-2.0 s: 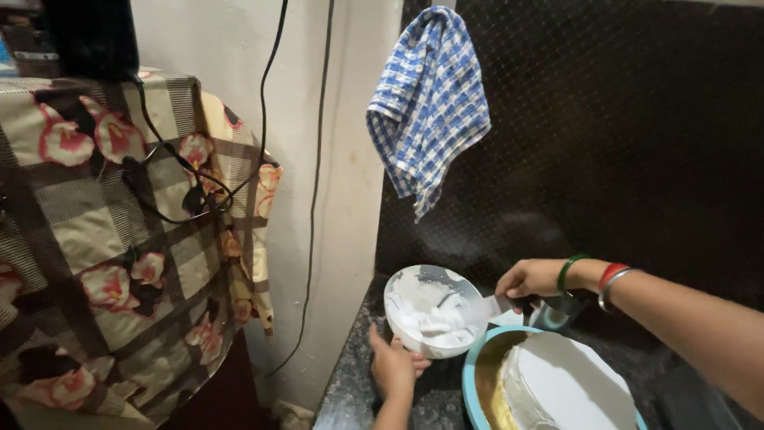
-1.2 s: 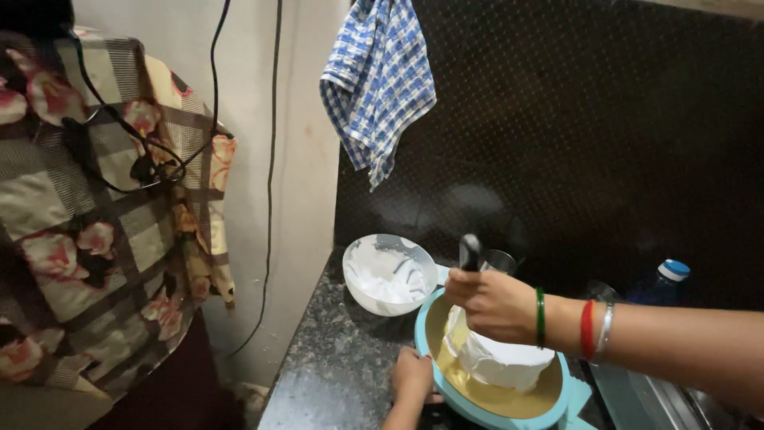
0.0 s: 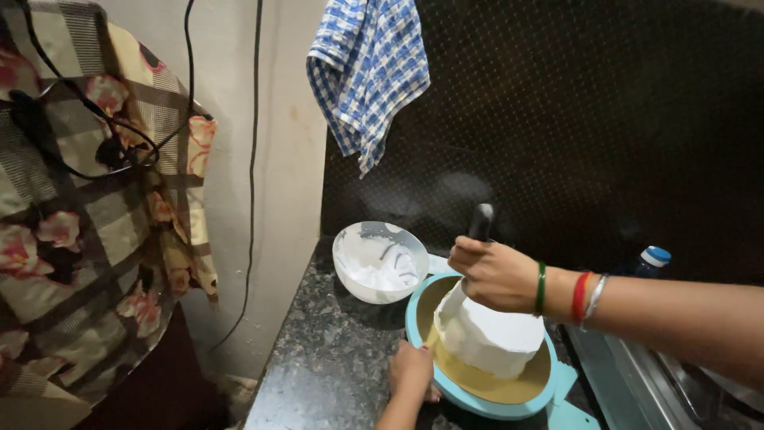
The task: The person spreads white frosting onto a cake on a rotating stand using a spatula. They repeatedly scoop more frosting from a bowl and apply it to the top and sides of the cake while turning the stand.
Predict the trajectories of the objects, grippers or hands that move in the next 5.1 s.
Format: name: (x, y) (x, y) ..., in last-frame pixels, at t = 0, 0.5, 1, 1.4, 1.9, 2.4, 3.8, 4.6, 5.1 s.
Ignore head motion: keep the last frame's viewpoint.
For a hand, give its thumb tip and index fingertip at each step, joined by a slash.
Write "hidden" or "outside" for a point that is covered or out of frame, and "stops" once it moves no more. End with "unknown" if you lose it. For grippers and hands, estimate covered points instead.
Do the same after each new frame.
icing spatula with black handle: (468, 263) (473, 269) (475, 276) (475, 282) (549, 232) (560, 297) (546, 311) (557, 325) (564, 337)
left hand: (423, 344)/(411, 349) (426, 349)/(421, 351) (424, 335)/(410, 338) (415, 327)/(407, 325) (414, 328)/(403, 308) (418, 325)/(404, 303) (413, 324)/(398, 294) (415, 317)/(405, 286) (420, 313)/(412, 285)
right hand: (473, 294)/(476, 275) (481, 301)/(487, 284) (485, 310)/(497, 295) (488, 302)/(497, 289) (552, 237)/(545, 239) (553, 302)/(544, 306) (539, 311)/(532, 318) (550, 325)/(541, 335) (556, 333)/(547, 344)

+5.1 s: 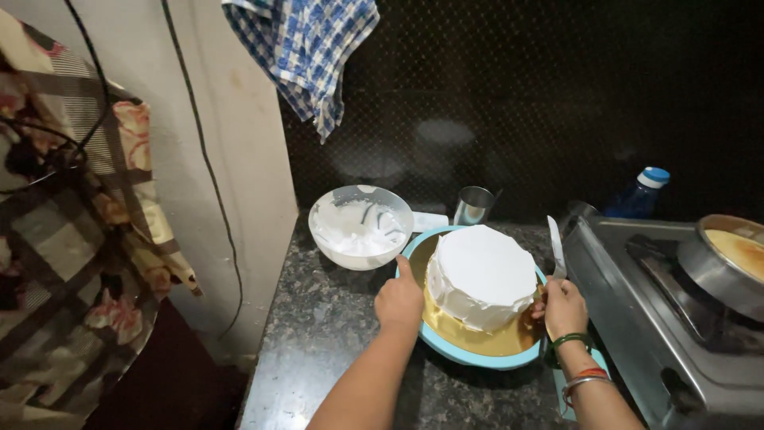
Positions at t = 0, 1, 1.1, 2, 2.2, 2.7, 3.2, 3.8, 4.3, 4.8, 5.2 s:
icing spatula with black handle: (559, 279) (568, 271) (580, 258) (415, 179) (406, 181) (424, 187) (480, 170) (445, 201) (441, 214) (449, 240) (446, 246)
left hand: (409, 283)/(397, 255) (404, 288)/(392, 262) (403, 287)/(390, 264) (336, 249)/(308, 241) (330, 245)/(314, 231) (333, 252)/(322, 259) (397, 270)/(392, 283) (427, 309)/(426, 319) (415, 298)/(412, 316) (416, 288)/(406, 299) (417, 290)/(400, 294)
right hand: (550, 278)/(543, 289) (559, 276)/(554, 278) (569, 266)/(567, 266) (416, 176)/(416, 183) (406, 176)/(412, 183) (431, 186)/(422, 192) (502, 169)/(472, 198) (462, 225)/(464, 219) (464, 238)/(466, 222) (474, 254)/(471, 232) (466, 256)/(467, 236)

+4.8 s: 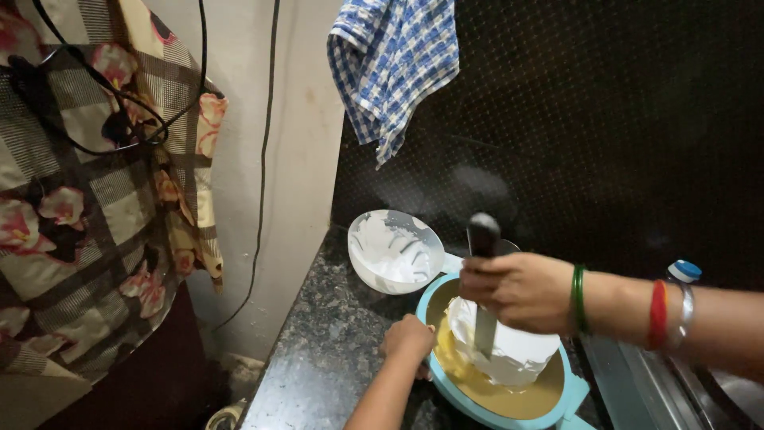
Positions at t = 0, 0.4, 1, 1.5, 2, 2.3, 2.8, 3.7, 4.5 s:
icing spatula with black handle: (483, 289) (478, 294) (479, 279) (480, 255) (476, 263) (482, 267) (488, 260) (501, 281) (455, 228)
turquoise turntable with white frosted cake: (494, 351) (495, 352) (495, 350) (501, 353) (501, 353) (498, 351) (499, 351) (505, 355) (507, 337)
left hand: (431, 327)/(418, 335) (431, 329)/(413, 329) (430, 321)/(414, 324) (427, 336)/(431, 353) (432, 327)/(427, 342) (428, 311)/(413, 314) (433, 320)/(418, 324) (430, 315)/(418, 315) (367, 270)/(350, 251)
right hand: (506, 309)/(507, 287) (497, 309)/(501, 290) (499, 308)/(489, 289) (481, 275)/(501, 275) (485, 295)/(504, 288) (496, 295)/(492, 275) (497, 290)/(499, 272) (515, 317)/(513, 295) (458, 228)/(452, 228)

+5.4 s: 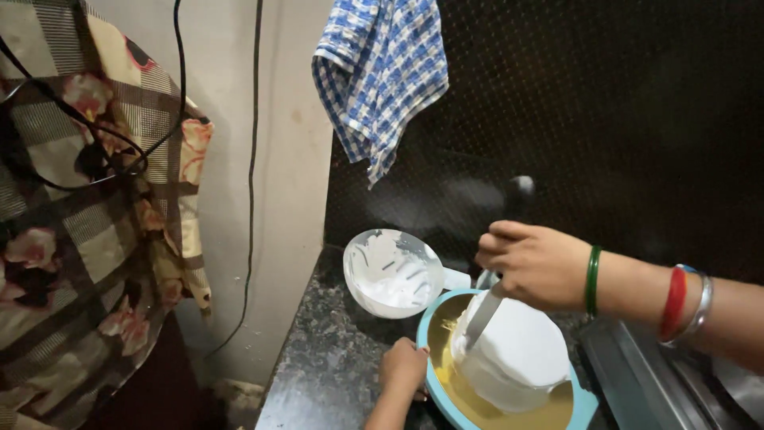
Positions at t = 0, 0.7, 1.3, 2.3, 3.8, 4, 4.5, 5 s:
icing spatula with black handle: (501, 272) (490, 271) (481, 278) (496, 316) (505, 267) (485, 275) (492, 310) (481, 323)
left hand: (427, 349)/(419, 352) (428, 351)/(420, 359) (430, 348)/(423, 356) (431, 338)/(418, 345) (429, 362)/(420, 371) (429, 375)/(416, 378) (439, 394)/(417, 338) (445, 391)/(421, 338)
right hand: (515, 298)/(514, 295) (497, 303)/(502, 285) (485, 310)/(503, 303) (520, 353)/(520, 331) (518, 288)/(515, 289) (497, 310)/(518, 299) (517, 343)/(514, 314) (505, 355)/(498, 326)

